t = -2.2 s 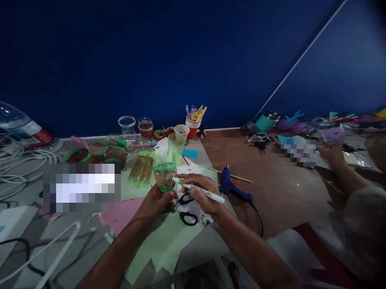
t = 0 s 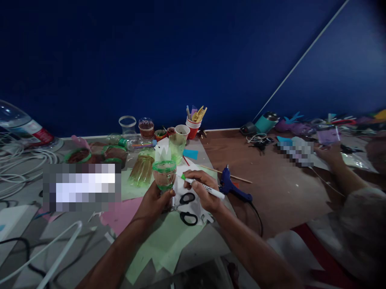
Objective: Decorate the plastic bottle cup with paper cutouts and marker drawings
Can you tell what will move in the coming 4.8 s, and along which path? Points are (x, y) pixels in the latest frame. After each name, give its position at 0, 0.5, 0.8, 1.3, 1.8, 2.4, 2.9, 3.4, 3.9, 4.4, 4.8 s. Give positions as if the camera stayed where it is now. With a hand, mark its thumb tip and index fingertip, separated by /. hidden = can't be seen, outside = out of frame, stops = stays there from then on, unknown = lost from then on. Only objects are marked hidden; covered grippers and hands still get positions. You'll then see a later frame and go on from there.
white marker with light green tip: (203, 187) (203, 185) (202, 184) (195, 194) (194, 195) (195, 195) (196, 190) (202, 190) (204, 179) (197, 176) (205, 182)
left hand: (176, 190)/(171, 183) (175, 190)/(171, 185) (175, 189)/(171, 185) (175, 187)/(171, 189) (176, 188)/(171, 190) (175, 186)/(172, 191) (175, 186)/(172, 191) (173, 186)/(170, 191) (173, 185)/(170, 189) stops
right hand: (193, 182)/(185, 178) (194, 179)/(187, 175) (193, 179)/(186, 175) (186, 193)/(178, 188) (185, 193)/(177, 188) (185, 191)/(177, 187) (187, 186)/(179, 184) (192, 187)/(185, 184) (200, 174)/(192, 165) (189, 175)/(189, 161) (197, 179)/(191, 169)

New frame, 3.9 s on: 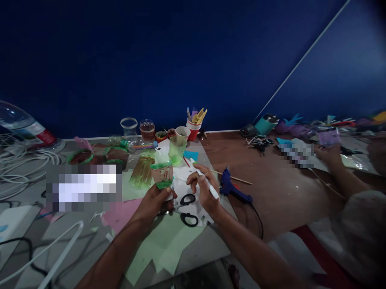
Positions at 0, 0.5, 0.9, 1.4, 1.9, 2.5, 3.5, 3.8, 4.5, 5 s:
white marker with light green tip: (204, 180) (198, 177) (206, 183) (200, 191) (200, 191) (198, 191) (197, 189) (198, 190) (197, 189) (203, 185)
right hand: (201, 175)/(193, 166) (190, 176)/(190, 162) (198, 180)/(192, 170) (190, 189)/(182, 185) (191, 188)/(182, 185) (189, 191)/(180, 184) (188, 187)/(180, 183) (189, 188)/(180, 185) (189, 187)/(181, 183) (195, 181)/(190, 170)

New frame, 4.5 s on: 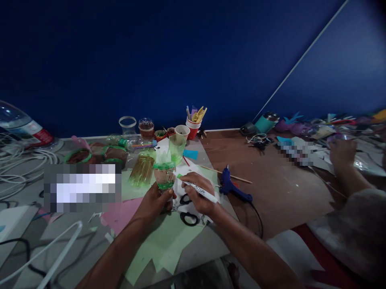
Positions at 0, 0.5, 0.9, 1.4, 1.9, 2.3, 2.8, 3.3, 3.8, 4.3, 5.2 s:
plastic bottle cup with green trim: (165, 177) (164, 176) (165, 177) (166, 177) (165, 177) (166, 177) (164, 176) (163, 175) (165, 176) (172, 181) (169, 184)
white marker with light green tip: (197, 189) (203, 185) (202, 188) (201, 186) (201, 185) (201, 186) (200, 183) (194, 183) (189, 184) (187, 186) (184, 190)
left hand: (176, 188)/(170, 188) (175, 187)/(171, 190) (175, 188)/(171, 190) (177, 189)/(172, 192) (176, 188)/(172, 191) (177, 189)/(172, 190) (176, 188)/(172, 190) (175, 188)/(172, 186) (179, 193)/(178, 179) (181, 196)/(182, 182) (177, 195)/(169, 174)
right hand: (188, 187)/(180, 182) (195, 180)/(189, 169) (195, 187)/(183, 177) (193, 182)/(183, 176) (194, 180)/(184, 174) (195, 184)/(183, 177) (193, 180)/(184, 174) (184, 182)/(182, 169) (175, 189)/(182, 166) (171, 198)/(181, 166) (175, 197)/(180, 169)

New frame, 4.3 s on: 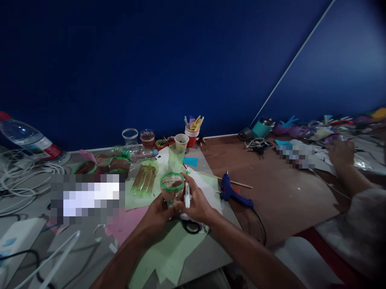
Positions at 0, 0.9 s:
left hand: (182, 203)/(183, 190) (178, 202)/(170, 182)

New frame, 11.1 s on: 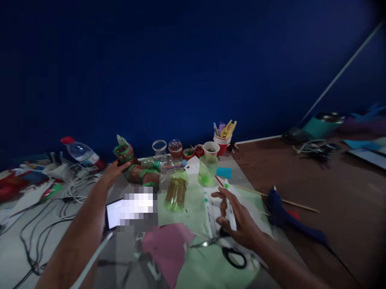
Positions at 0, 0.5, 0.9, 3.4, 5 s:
white marker with light green tip: (230, 206) (242, 204) (257, 196) (263, 203) (256, 201)
right hand: (218, 217)/(218, 189) (228, 215)/(229, 186) (246, 198)/(244, 180) (249, 200)/(253, 179) (244, 200)/(244, 180)

